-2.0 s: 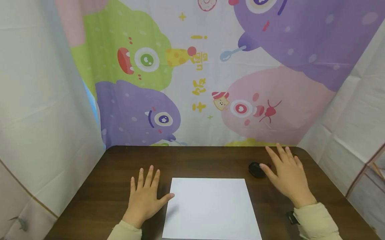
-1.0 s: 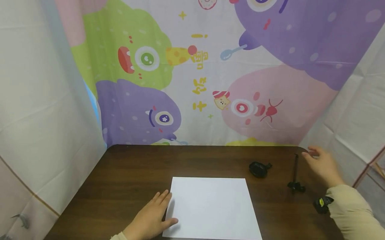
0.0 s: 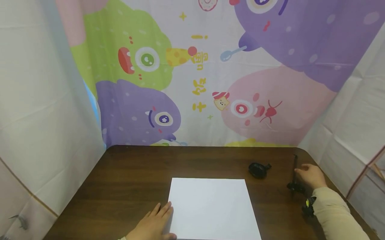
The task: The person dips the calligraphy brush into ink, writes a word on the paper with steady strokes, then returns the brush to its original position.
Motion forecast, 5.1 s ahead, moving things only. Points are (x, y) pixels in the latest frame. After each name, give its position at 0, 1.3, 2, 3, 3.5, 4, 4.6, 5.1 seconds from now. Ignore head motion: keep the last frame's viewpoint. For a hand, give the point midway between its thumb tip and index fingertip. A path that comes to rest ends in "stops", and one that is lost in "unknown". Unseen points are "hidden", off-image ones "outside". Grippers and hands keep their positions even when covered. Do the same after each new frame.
dark calligraphy brush: (294, 175) (294, 174) (296, 173) (296, 145) (292, 139) (283, 142) (281, 150) (281, 149)
right hand: (292, 164) (290, 169) (290, 168) (287, 144) (285, 138) (276, 141) (273, 149) (273, 148)

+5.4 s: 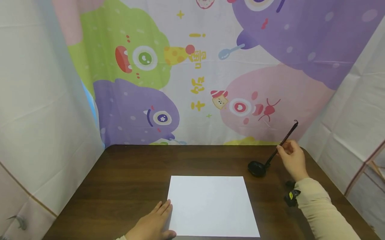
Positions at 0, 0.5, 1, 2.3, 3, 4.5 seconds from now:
dark calligraphy brush: (280, 146) (281, 140) (266, 134) (208, 147) (185, 162) (182, 170)
right hand: (273, 144) (273, 138) (259, 136) (202, 150) (182, 160) (179, 169)

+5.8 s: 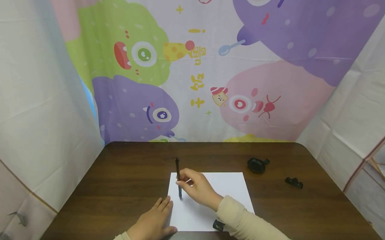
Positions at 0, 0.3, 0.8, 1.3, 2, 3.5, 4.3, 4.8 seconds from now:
dark calligraphy brush: (179, 179) (179, 181) (179, 184) (179, 186) (189, 166) (188, 164) (188, 166) (189, 168)
right hand: (176, 178) (176, 180) (176, 183) (175, 185) (184, 166) (184, 163) (184, 166) (185, 168)

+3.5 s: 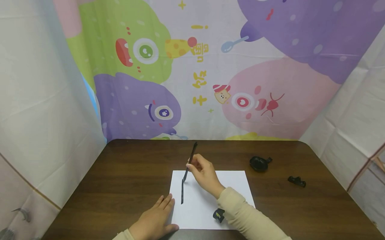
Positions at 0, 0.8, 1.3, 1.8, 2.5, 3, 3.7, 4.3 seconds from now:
dark calligraphy brush: (189, 163) (190, 164) (191, 167) (191, 170) (193, 173) (194, 174) (195, 176) (197, 173)
right hand: (186, 161) (186, 164) (187, 167) (188, 169) (190, 173) (191, 174) (192, 176) (193, 173)

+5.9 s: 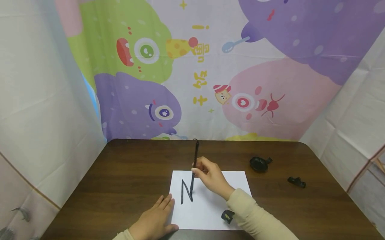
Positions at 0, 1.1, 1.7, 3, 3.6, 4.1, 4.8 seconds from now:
dark calligraphy brush: (194, 167) (194, 162) (194, 160) (200, 157) (200, 163) stops
right hand: (190, 166) (190, 162) (191, 159) (196, 157) (195, 162) (195, 164) (195, 166)

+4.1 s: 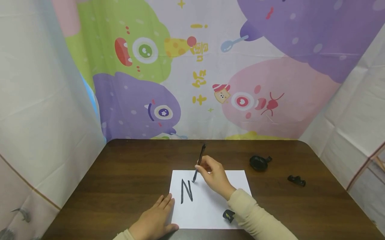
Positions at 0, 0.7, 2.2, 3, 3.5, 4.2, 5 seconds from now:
dark calligraphy brush: (199, 163) (199, 165) (203, 171) (206, 174) (207, 176) (208, 172) (206, 169)
right hand: (194, 163) (195, 165) (199, 172) (201, 174) (202, 176) (203, 172) (202, 169)

